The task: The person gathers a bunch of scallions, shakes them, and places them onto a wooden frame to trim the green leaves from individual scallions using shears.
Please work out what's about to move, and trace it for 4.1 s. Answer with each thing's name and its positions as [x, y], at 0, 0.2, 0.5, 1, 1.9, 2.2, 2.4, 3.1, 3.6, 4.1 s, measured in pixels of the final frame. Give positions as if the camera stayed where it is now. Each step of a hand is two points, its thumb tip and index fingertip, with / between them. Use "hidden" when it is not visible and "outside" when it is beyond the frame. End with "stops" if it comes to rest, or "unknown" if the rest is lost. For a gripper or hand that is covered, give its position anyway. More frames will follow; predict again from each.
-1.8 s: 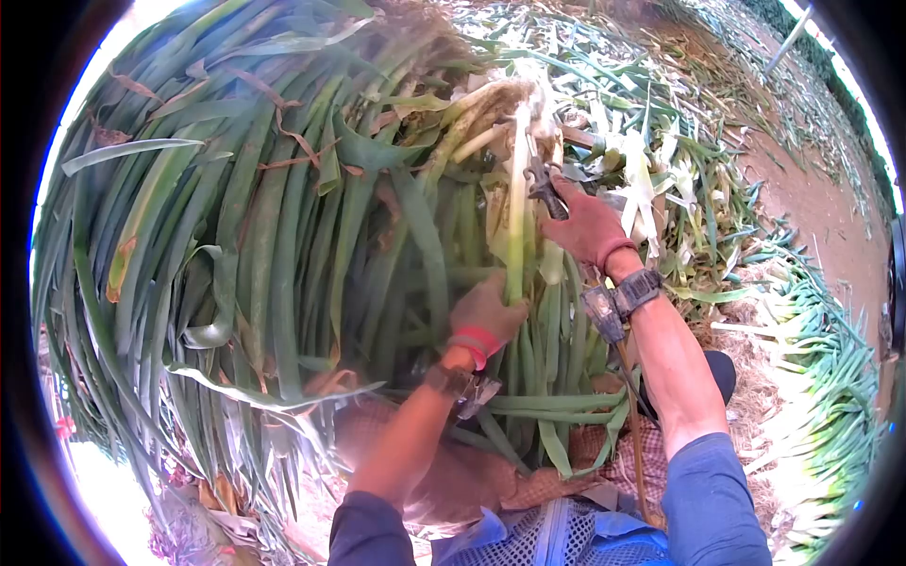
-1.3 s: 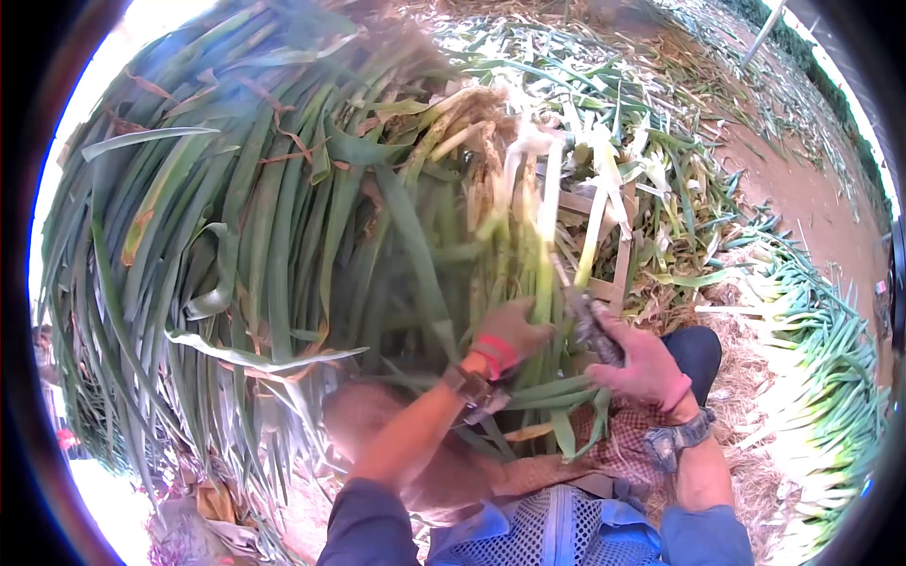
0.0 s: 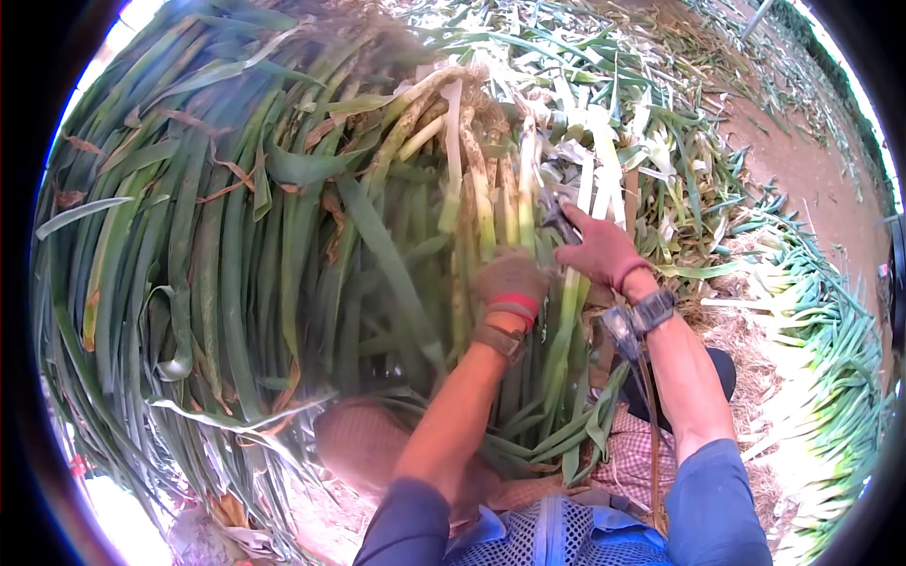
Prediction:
metal trimming tool with hose: [558, 216] [550, 184] [566, 249] [610, 388] [549, 257] [534, 198] [554, 229] [615, 372] [582, 318] [552, 348]
scallion: [527, 238] [527, 232] [535, 243] [578, 302] hidden hidden hidden hidden hidden hidden
scallion: [511, 233] [511, 233] [511, 233] [529, 289] [523, 273] [522, 261] [528, 264] [563, 315] [628, 314] [604, 333]
scallion: [487, 238] [487, 238] [487, 238] [487, 238] [487, 238] [487, 238] [487, 238] [487, 238] [487, 238] [500, 286]
left hand: [545, 266]/[515, 257] [549, 268]/[517, 260] [556, 277]/[524, 272] [581, 341]/[562, 331] [543, 299]/[518, 294] [538, 299]/[520, 296] [535, 298]/[518, 292] [569, 344]/[555, 332] [602, 378]/[593, 372] [530, 344]/[514, 327]
right hand: [565, 249]/[566, 204] [559, 217]/[561, 178] [575, 284]/[579, 234] [616, 429]/[625, 358] [565, 289]/[559, 238] [546, 231]/[544, 191] [567, 260]/[558, 223] [625, 411]/[629, 346] [591, 364]/[598, 294] [570, 389]/[566, 330]

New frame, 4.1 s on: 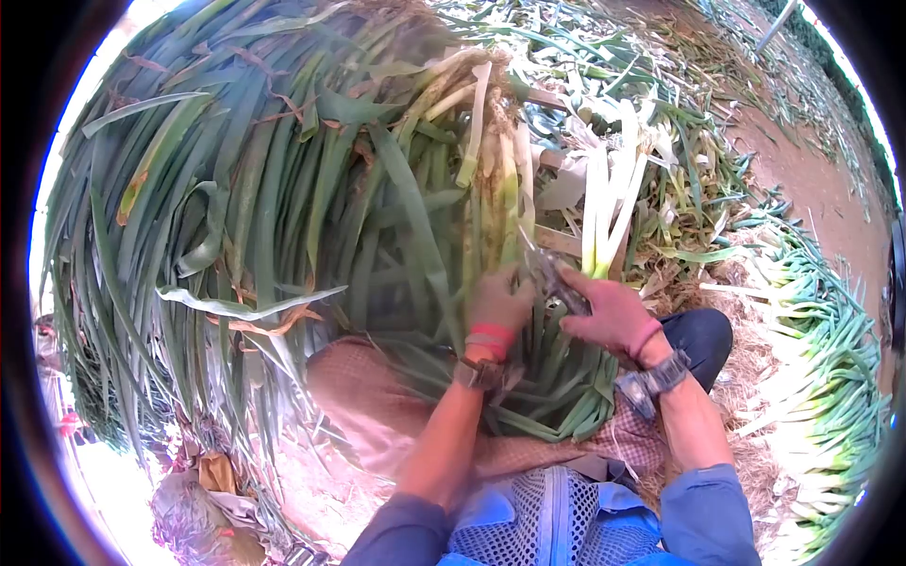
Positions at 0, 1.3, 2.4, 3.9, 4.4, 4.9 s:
metal trimming tool with hose: [553, 280] [549, 194] [603, 370] [634, 350] [575, 307] [534, 265]
scallion: [508, 248] [527, 242] [536, 267] [529, 279] [564, 306] hidden
thick scallion: hidden hidden [506, 260] [506, 260] [506, 260] [489, 216]
left hand: [533, 279]/[519, 267] [540, 278]/[523, 270] [540, 304]/[531, 295] [538, 310]/[524, 286] [576, 344]/[569, 328] [480, 229]/[460, 218]
right hand: [569, 319]/[567, 267] [559, 225]/[558, 178] [612, 405]/[614, 342] [644, 380]/[626, 329] [583, 345]/[583, 273] [538, 303]/[543, 239]

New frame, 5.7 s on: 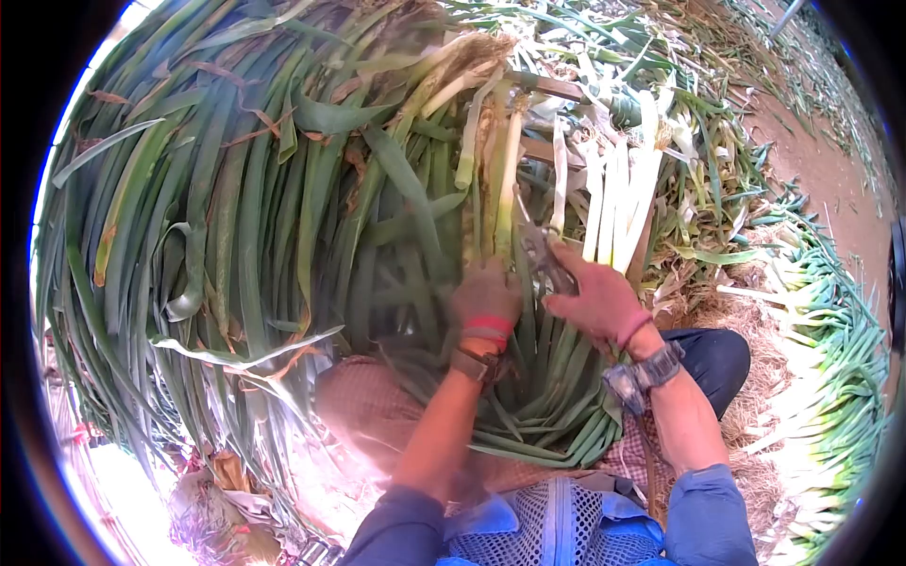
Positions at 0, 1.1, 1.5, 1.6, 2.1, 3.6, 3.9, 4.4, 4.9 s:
metal trimming tool with hose: [542, 258] [577, 364] [562, 255] [562, 246] [627, 390] [614, 344] [611, 344] [518, 335] [504, 195]
thick scallion: [503, 241] [516, 275] [516, 282] [522, 288] [555, 294] [601, 279] [601, 279] hidden hidden
bunch of unpeeled scallions: hidden hidden hidden hidden [402, 156] [530, 131] [474, 188] [437, 209] [437, 209]
left hand: [513, 273]/[497, 259] [528, 292]/[513, 283] [529, 304]/[512, 293] [533, 312]/[510, 298] [564, 310]/[534, 294] [525, 89]/[527, 83] [498, 95]/[480, 84] [464, 294]/[451, 280] [480, 297]/[460, 284]
right hand: [551, 298]/[557, 242] [585, 406]/[586, 333] [566, 289]/[572, 232] [566, 283]/[576, 227] [626, 437]/[645, 361] [614, 388]/[625, 325] [605, 384]/[619, 319] [528, 375]/[526, 311] [506, 228]/[515, 182]

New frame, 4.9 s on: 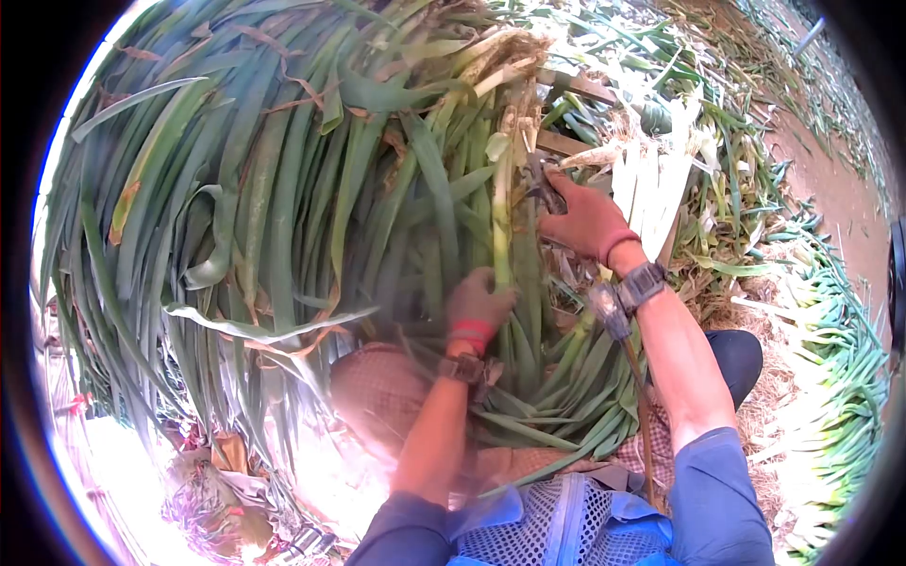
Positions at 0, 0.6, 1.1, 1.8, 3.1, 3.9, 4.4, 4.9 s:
metal trimming tool with hose: [544, 188] [575, 303] [557, 251] [571, 293] [574, 312] [576, 294] [603, 358] [548, 305]
scallion: [501, 255] [523, 279] [515, 283] [521, 301] [592, 271] stops
left hand: [509, 289]/[489, 275] [533, 309]/[524, 296] [529, 312]/[518, 300] [531, 318]/[513, 304] [507, 263]/[499, 257] [498, 258]/[502, 254] [489, 252]/[494, 244] [520, 240]/[503, 221]
right hand: [545, 220]/[554, 177] [580, 343]/[584, 277] [563, 291]/[566, 234] [575, 335]/[580, 266] [578, 356]/[578, 295] [578, 339]/[585, 279] [606, 379]/[590, 314] [552, 338]/[557, 279]

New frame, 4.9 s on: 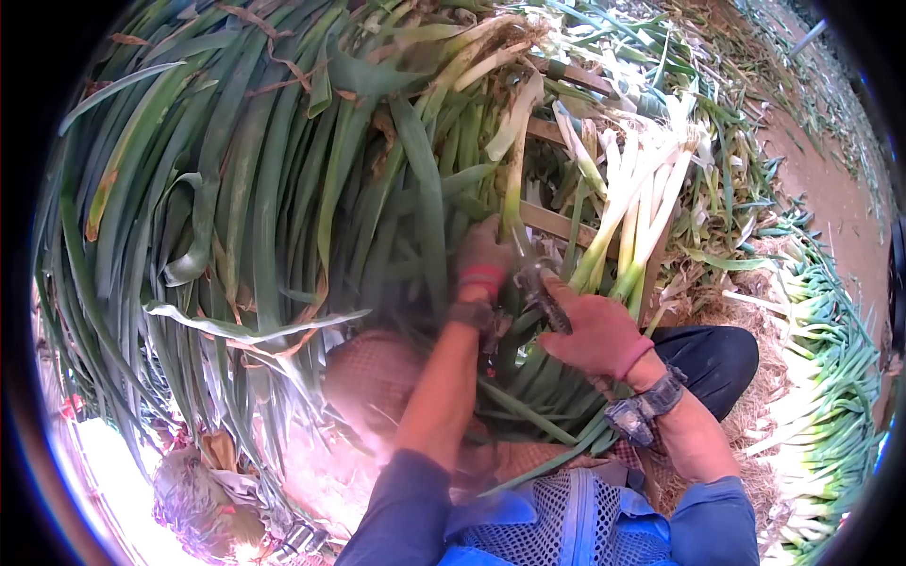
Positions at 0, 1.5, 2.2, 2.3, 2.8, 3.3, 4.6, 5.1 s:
metal trimming tool with hose: [544, 297] [580, 267] [639, 426] [644, 441] [672, 351] [578, 272] [546, 171] [562, 221]
scallion: [510, 226] [534, 262] [540, 281] [541, 285] [594, 305] hidden hidden hidden
left hand: [513, 230]/[495, 210] [547, 283]/[521, 260] [543, 293]/[529, 272] [543, 295]/[530, 275] [589, 329]/[581, 306] [518, 216]/[504, 199] [515, 214]/[496, 209] [517, 225]/[518, 217]
right hand: [548, 332]/[553, 270] [582, 305]/[591, 243] [644, 459]/[628, 389] [657, 478]/[639, 407] [670, 408]/[669, 311] [583, 314]/[588, 246] [553, 195]/[551, 152] [572, 256]/[569, 209]

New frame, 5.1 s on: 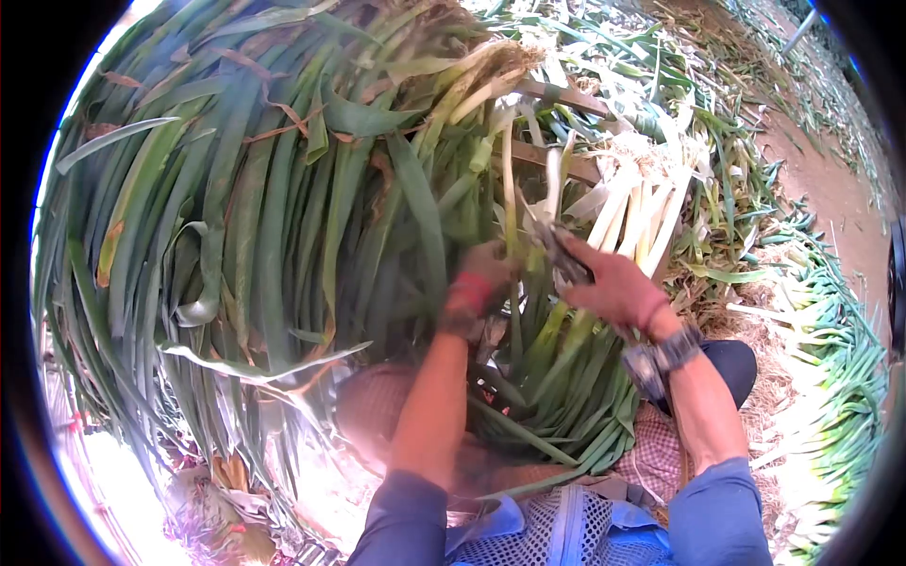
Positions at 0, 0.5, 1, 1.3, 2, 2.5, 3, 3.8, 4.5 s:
metal trimming tool with hose: [559, 255] [609, 345] [608, 376] [582, 377] [578, 346] [571, 375] [566, 339] [577, 303] [582, 315]
thin scallion: [511, 241] [506, 270] [532, 271] [521, 279] [515, 277] [513, 287] [512, 288] [551, 309] [589, 284]
left hand: [517, 256]/[518, 247] [519, 277]/[522, 264] [536, 291]/[535, 269] [527, 302]/[524, 273] [525, 308]/[511, 266] [527, 308]/[506, 266] [525, 314]/[506, 269] [564, 356]/[555, 315] [389, 255]/[368, 235]
right hand: [569, 290]/[566, 241] [605, 391]/[619, 318] [607, 418]/[615, 338] [584, 423]/[590, 353] [579, 386]/[581, 315] [575, 418]/[576, 351] [569, 380]/[573, 313] [587, 347]/[587, 280] [587, 362]/[583, 287]

